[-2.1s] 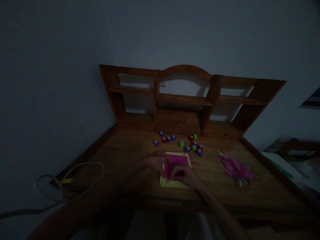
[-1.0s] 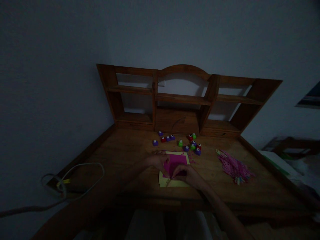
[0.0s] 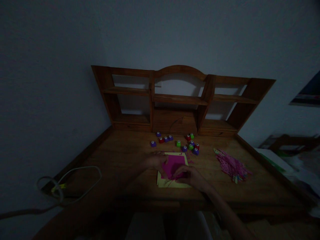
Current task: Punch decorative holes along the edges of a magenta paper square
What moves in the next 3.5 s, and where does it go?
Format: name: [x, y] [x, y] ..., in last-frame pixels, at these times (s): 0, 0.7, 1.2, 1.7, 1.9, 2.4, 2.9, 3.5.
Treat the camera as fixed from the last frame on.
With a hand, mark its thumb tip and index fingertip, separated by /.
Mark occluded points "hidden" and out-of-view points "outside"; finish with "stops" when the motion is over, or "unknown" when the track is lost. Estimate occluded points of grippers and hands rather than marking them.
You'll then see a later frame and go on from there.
magenta paper square: [174, 166] [173, 166] [174, 166] [174, 167] [174, 167] [174, 167] [174, 167] [133, 167]
punched magenta paper strip: [173, 179] [177, 187] [175, 182] [183, 188] [181, 186] [182, 186] [190, 191] [240, 171]
right hand: [177, 182]/[175, 177] [180, 184]/[178, 180] [180, 182]/[180, 180] [185, 185]/[182, 179] [184, 183]/[183, 180] [187, 186]/[186, 186] [196, 189]/[196, 188] [250, 175]/[249, 170]

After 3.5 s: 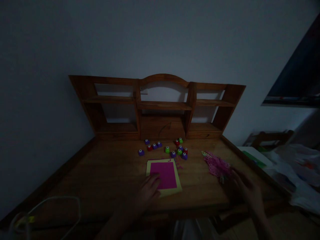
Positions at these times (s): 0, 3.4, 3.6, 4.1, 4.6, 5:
green craft punch: [167, 150] [159, 149] stops
left hand: [157, 190]/[162, 182] [160, 151]/[162, 146] [160, 152]/[161, 147] [160, 151]/[162, 147] [152, 199]/[156, 184] [154, 193]/[155, 179]
right hand: [234, 175]/[233, 170] [178, 154]/[178, 147] [179, 152]/[178, 148] [181, 147]/[182, 140] [173, 195]/[168, 182] [171, 192]/[168, 180]

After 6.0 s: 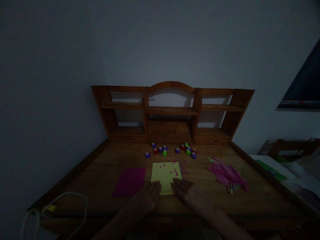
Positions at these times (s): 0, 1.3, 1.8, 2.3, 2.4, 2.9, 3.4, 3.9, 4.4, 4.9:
stack of yellow paper: [166, 177] [166, 177] [166, 176] [166, 174] [166, 173] [178, 163] [193, 157] [157, 164] [190, 170] [158, 161]
left hand: [154, 195]/[162, 189] [157, 191]/[159, 190] [160, 192]/[161, 191] [159, 189]/[161, 189] [159, 188]/[162, 187] [135, 186]/[137, 174] [126, 191]/[131, 183] [129, 198]/[136, 188] [132, 196]/[136, 186] [132, 196]/[136, 186]
right hand: [180, 193]/[172, 185] [180, 193]/[179, 192] [180, 192]/[178, 192] [175, 193]/[175, 189] [176, 189]/[172, 185] [193, 165]/[189, 162] [204, 155]/[203, 155] [164, 162]/[162, 161] [199, 171]/[196, 168] [166, 162]/[165, 159]

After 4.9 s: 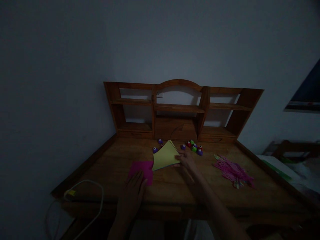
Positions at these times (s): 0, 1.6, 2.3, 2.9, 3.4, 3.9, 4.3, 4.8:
stack of yellow paper: [166, 156] [184, 157] [198, 155] [188, 151] [208, 162] [186, 175] [206, 171] [215, 162]
right hand: [176, 156]/[174, 153] [193, 160]/[191, 154] [207, 159]/[204, 154] [198, 154]/[196, 149] [221, 166]/[219, 161] [197, 166]/[191, 163] [216, 164]/[209, 158] [228, 161]/[223, 157]

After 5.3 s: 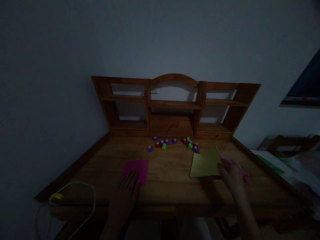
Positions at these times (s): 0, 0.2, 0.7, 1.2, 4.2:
stack of yellow paper: [206, 163] [217, 162] [192, 179] [225, 165] hidden
right hand: [221, 164]/[217, 159] [231, 165]/[230, 159] [205, 169]/[200, 168] [242, 167]/[238, 163] unknown

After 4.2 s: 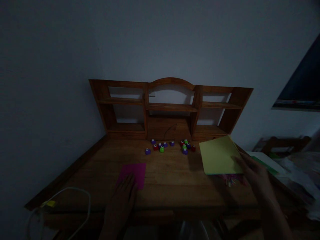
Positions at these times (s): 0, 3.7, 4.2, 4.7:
magenta paper square: [132, 175] [175, 163] [174, 167] [171, 161]
left hand: [134, 190]/[137, 179] [169, 151]/[169, 153] [170, 153]/[170, 155] [166, 149]/[166, 151]

